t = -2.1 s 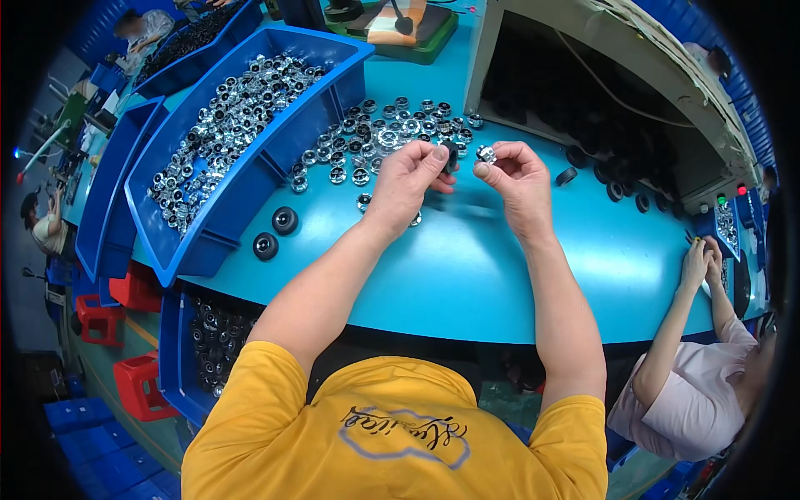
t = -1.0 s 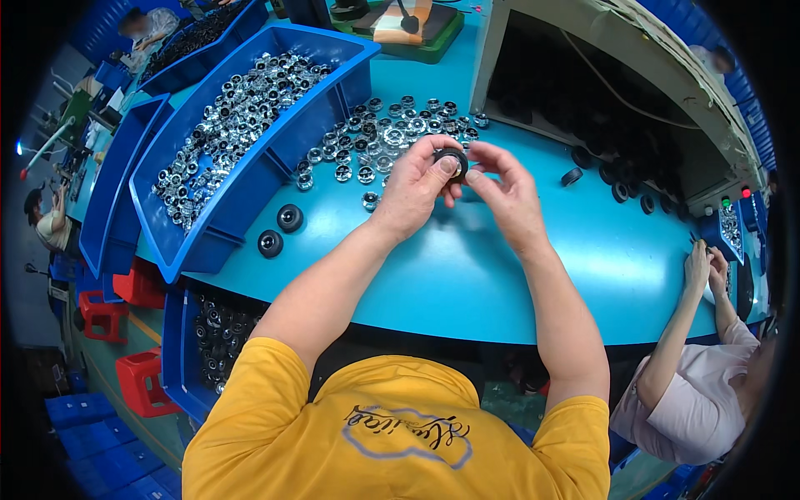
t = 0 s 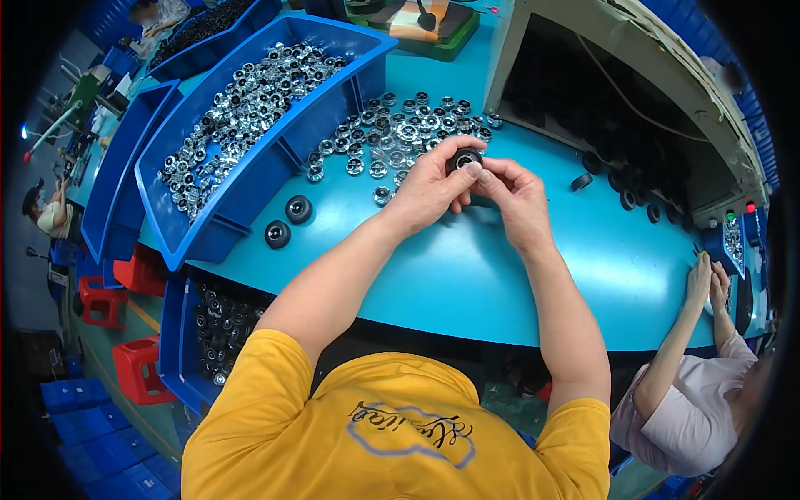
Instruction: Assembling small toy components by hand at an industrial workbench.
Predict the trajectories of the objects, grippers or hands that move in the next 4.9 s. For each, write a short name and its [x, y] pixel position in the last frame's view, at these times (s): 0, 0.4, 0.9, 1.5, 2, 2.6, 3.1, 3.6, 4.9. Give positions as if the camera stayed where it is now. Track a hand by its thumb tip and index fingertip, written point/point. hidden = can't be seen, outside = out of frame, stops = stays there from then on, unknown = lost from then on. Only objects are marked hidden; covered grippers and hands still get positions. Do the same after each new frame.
black rubber toy tire: [465, 162] [463, 162] [457, 162] [458, 154] [468, 167] [469, 167] [482, 176] [479, 180] [473, 178]
chrome wheel hub: [465, 162] [463, 160] [458, 160] [458, 151] [464, 159] [471, 169] [485, 176] [484, 184] hidden
left hand: [478, 167]/[483, 152] [470, 160]/[480, 150] [472, 172]/[476, 152] [473, 176]/[476, 138] [468, 159]/[466, 163] [485, 179]/[477, 157] [486, 191]/[477, 154] [484, 193]/[476, 176] [475, 178]/[487, 161]
right hand: [479, 175]/[474, 166] [477, 177]/[473, 166] [476, 176]/[470, 167] [478, 172]/[468, 164] [471, 176]/[471, 172] [485, 165]/[477, 167] [498, 162]/[492, 153] [497, 161]/[490, 153] [487, 165]/[489, 147]

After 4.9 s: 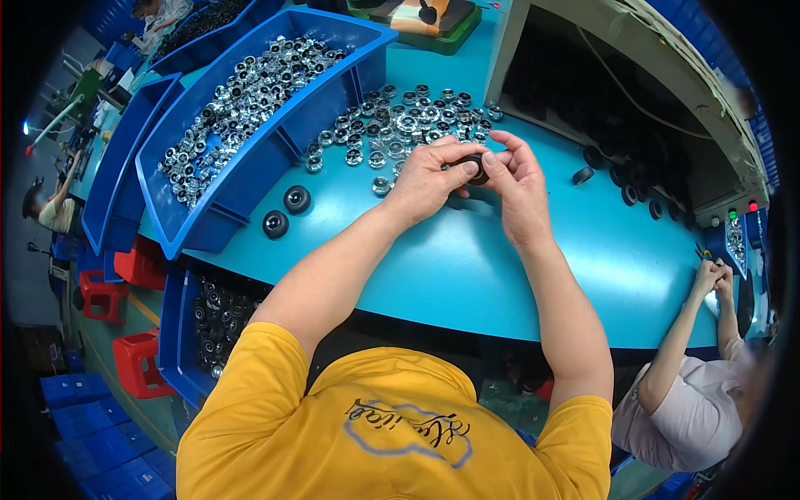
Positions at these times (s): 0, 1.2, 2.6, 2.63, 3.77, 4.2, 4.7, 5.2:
black rubber toy tire: [472, 169] hidden [288, 201] stops
black rubber toy tire: [582, 175] [582, 175] [588, 179] [583, 175] [454, 128] [460, 135] [464, 143] [463, 146]
chrome wheel hub: hidden hidden hidden hidden [485, 174] [494, 143] [484, 144] [480, 148]
left hand: [475, 169]/[487, 152] [342, 212]/[324, 177] [437, 154]/[447, 137] [446, 154]/[457, 138] [447, 136]/[464, 112] [457, 146]/[468, 118] [467, 159]/[474, 126] [468, 159]/[475, 129]
right hand: [487, 156]/[489, 138] [488, 152]/[486, 137] [576, 184]/[585, 166] [573, 181]/[581, 164] [476, 185]/[482, 163] [486, 156]/[497, 131] [479, 161]/[488, 140] [474, 163]/[483, 140]

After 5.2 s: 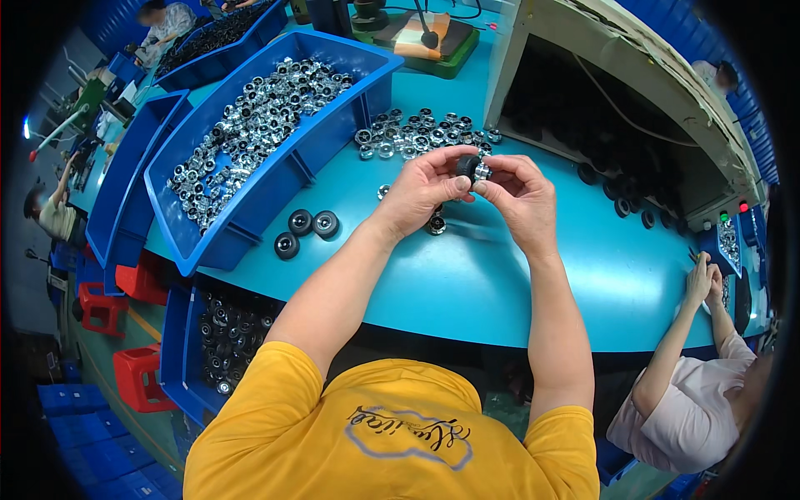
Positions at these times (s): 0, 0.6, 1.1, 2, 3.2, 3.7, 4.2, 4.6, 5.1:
black rubber toy tire: [468, 171] [467, 168] [470, 170] [456, 173] [465, 170] [467, 178] [472, 184] [473, 180] [474, 187]
chrome wheel hub: [481, 171] [498, 162] [476, 171] [456, 174] [465, 171] [468, 178] [474, 182] stops
left hand: [471, 182]/[477, 153] [468, 180]/[475, 151] [468, 171]/[482, 156] [462, 178]/[468, 162] [464, 172]/[475, 157] [470, 195]/[479, 167] [474, 199]/[480, 162] [475, 199]/[482, 162] [478, 203]/[486, 168]
right hand: [476, 186]/[485, 163] [491, 174]/[500, 151] [472, 187]/[486, 171] [463, 188]/[471, 156] [466, 183]/[474, 160] [473, 180]/[469, 169] [472, 181]/[473, 171] stops

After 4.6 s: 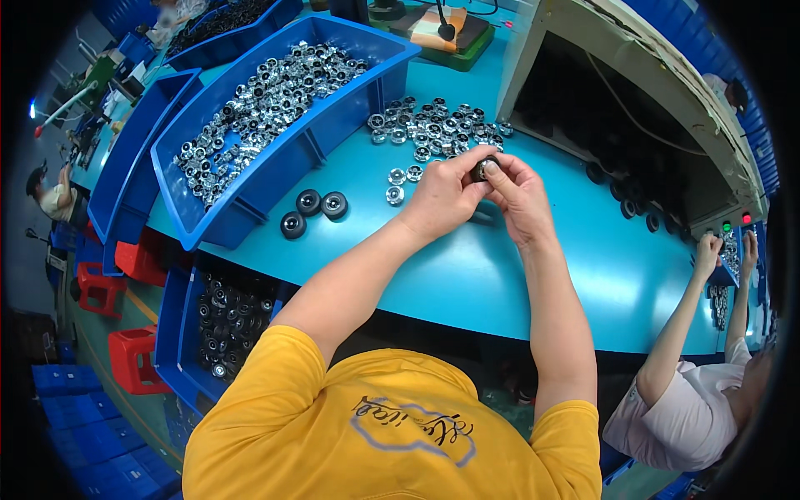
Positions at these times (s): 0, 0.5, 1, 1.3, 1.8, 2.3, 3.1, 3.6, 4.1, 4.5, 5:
black rubber toy tire: [485, 169] [485, 176] [485, 171] [484, 173] [484, 172] [483, 154] [364, 164] [346, 172] stops
chrome wheel hub: [486, 167] [487, 169] [487, 171] [487, 172] [488, 172] [483, 154] [394, 162] [346, 170] stops
black rubber toy tire: [595, 172] [595, 172] [595, 172] [595, 172] [595, 172] [595, 172] [596, 173] [596, 173] [565, 145] [460, 141] [457, 140]
left hand: [485, 188]/[494, 152] [488, 192]/[498, 158] [488, 191]/[496, 158] [484, 192]/[496, 157] [490, 190]/[497, 156] [459, 138]/[474, 149] [367, 173]/[359, 150] [453, 184]/[463, 165] [491, 195]/[499, 180] [455, 148]/[468, 153] [449, 143]/[462, 147]
right hand: [485, 167]/[483, 158] [488, 169]/[487, 163] [487, 170]/[487, 160] [489, 170]/[486, 161] [500, 163]/[489, 150] [490, 169]/[482, 155] [492, 168]/[493, 162] [579, 175]/[589, 162] [559, 167]/[565, 156] [479, 170]/[486, 156] [452, 226]/[457, 206]

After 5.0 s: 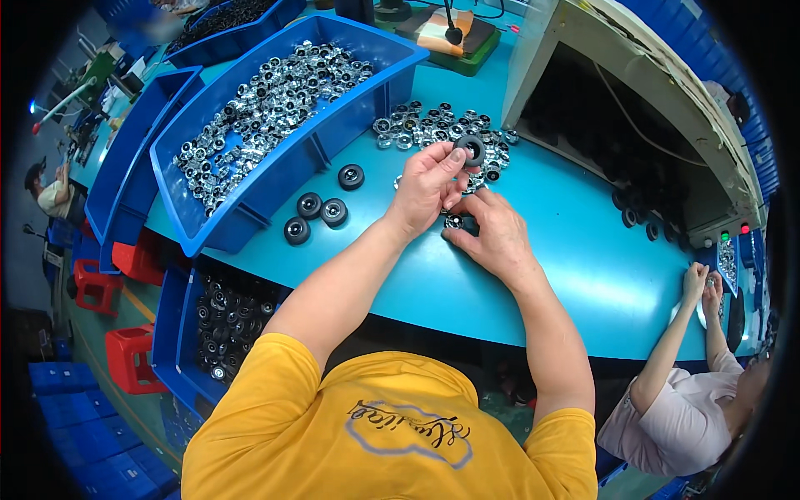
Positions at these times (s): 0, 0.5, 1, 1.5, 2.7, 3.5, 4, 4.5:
black rubber toy tire: [469, 151] [469, 164] [468, 176] [472, 175] [469, 176] [476, 170] [480, 176] [480, 179]
chrome wheel hub: [454, 222] [499, 185] [494, 184] [494, 182] [490, 182] [509, 172] stops
left hand: [457, 151]/[470, 156] [482, 178]/[462, 148] [484, 188]/[470, 159] [484, 189]/[472, 160] [476, 190]/[474, 158] [450, 147]/[491, 161] [457, 155]/[494, 163] [458, 158]/[496, 165]
right hand: [457, 234]/[462, 214] [491, 197]/[498, 173] [486, 196]/[490, 176] [486, 193]/[489, 172] [484, 197]/[486, 173] [498, 184]/[511, 162] stops

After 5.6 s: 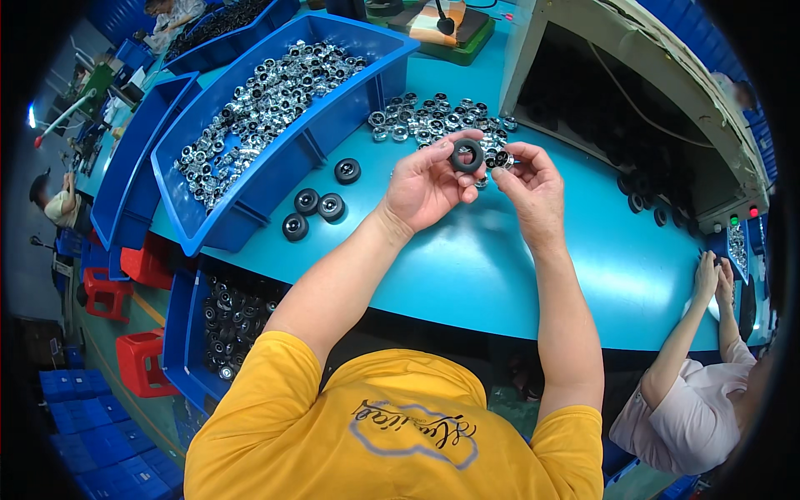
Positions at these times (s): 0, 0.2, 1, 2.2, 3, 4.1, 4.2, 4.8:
black rubber toy tire: [466, 156] [466, 155] [466, 155] [473, 167] [472, 165] [483, 173] stops
chrome wheel hub: [502, 159] [502, 158] [502, 160] [479, 169] [468, 165] [485, 172] stops
left hand: [443, 140]/[481, 136] [442, 141]/[476, 133] [443, 153]/[469, 133] [485, 169]/[485, 162] [472, 160]/[483, 158] [484, 192]/[489, 157] stops
right hand: [495, 173]/[506, 149] [494, 173]/[506, 149] [495, 173]/[505, 149] [479, 186]/[487, 167] [472, 180]/[479, 168] [480, 171]/[480, 165] [480, 172]/[480, 166] [486, 167]/[483, 166]

